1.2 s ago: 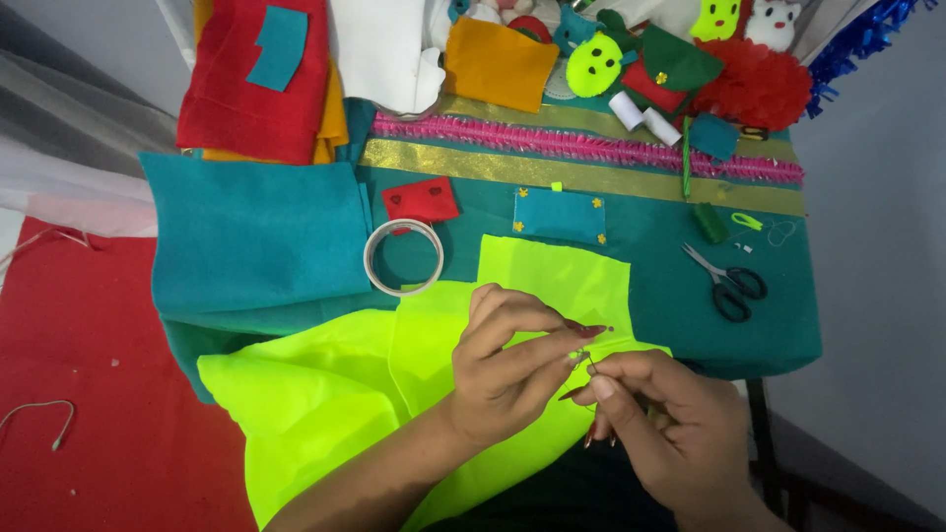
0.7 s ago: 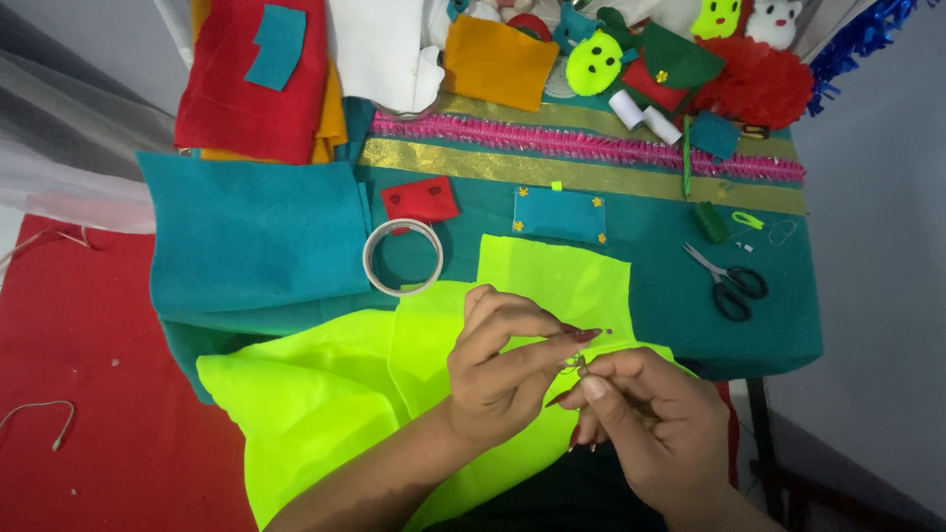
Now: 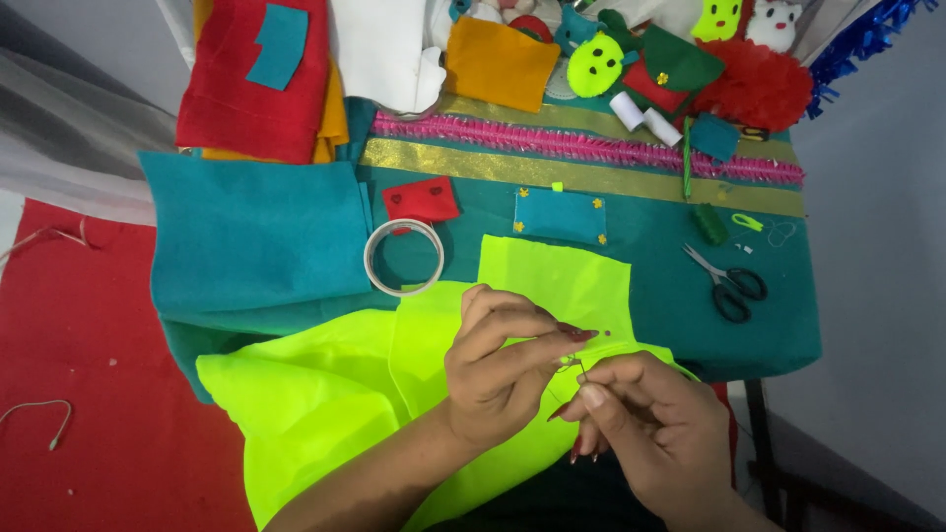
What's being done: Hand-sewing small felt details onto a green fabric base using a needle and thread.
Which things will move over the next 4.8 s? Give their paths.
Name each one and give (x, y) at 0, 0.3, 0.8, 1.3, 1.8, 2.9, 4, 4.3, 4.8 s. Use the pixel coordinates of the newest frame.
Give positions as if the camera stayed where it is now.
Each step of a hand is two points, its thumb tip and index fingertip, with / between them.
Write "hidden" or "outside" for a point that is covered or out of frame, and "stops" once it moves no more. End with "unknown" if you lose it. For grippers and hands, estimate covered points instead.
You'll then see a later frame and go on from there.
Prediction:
small neon green felt piece: (582, 355) (584, 354) (583, 359) (586, 354) (590, 350) (596, 375) (617, 383) (618, 390) (573, 331)
sewing needle with thread: (582, 371) (581, 372) (579, 374) (578, 374) (586, 385) (602, 329) (778, 237) (784, 235) (628, 298)
left hand: (569, 344)/(582, 336) (569, 345)/(581, 337) (566, 352)/(580, 346) (561, 345)/(578, 338) (573, 353)/(583, 337) (597, 374)/(605, 367) (602, 378)/(613, 368) (601, 381)/(616, 372) (584, 335)/(589, 329)
right hand: (588, 390)/(577, 397) (589, 393)/(579, 393) (586, 392)/(574, 399) (578, 390)/(588, 383) (575, 442)/(642, 378) (611, 343)/(593, 349) (792, 241)/(787, 234) (786, 235)/(785, 231) (657, 318)/(645, 318)

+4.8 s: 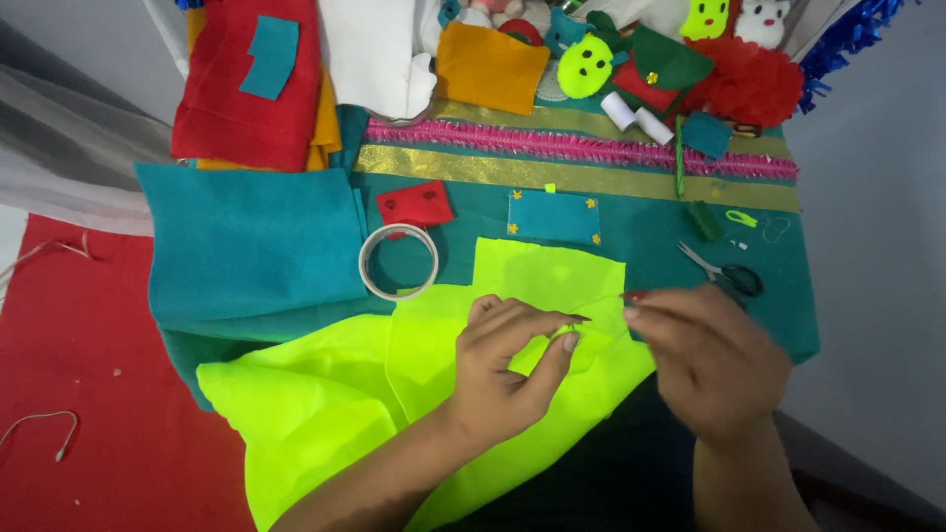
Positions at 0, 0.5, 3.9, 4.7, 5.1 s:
small neon green felt piece: (563, 331) (561, 326) (547, 328) (578, 354) (580, 355)
sewing needle with thread: (618, 297) (595, 306) hidden hidden hidden
left hand: (574, 334)/(579, 329) (571, 332)/(573, 325) (540, 326)/(550, 318) (562, 362)/(570, 348) (558, 364)/(566, 354)
right hand: (646, 316)/(634, 316) (608, 324)/(599, 312) (839, 477)/(831, 464) (581, 382)/(567, 375) (578, 379)/(568, 380)

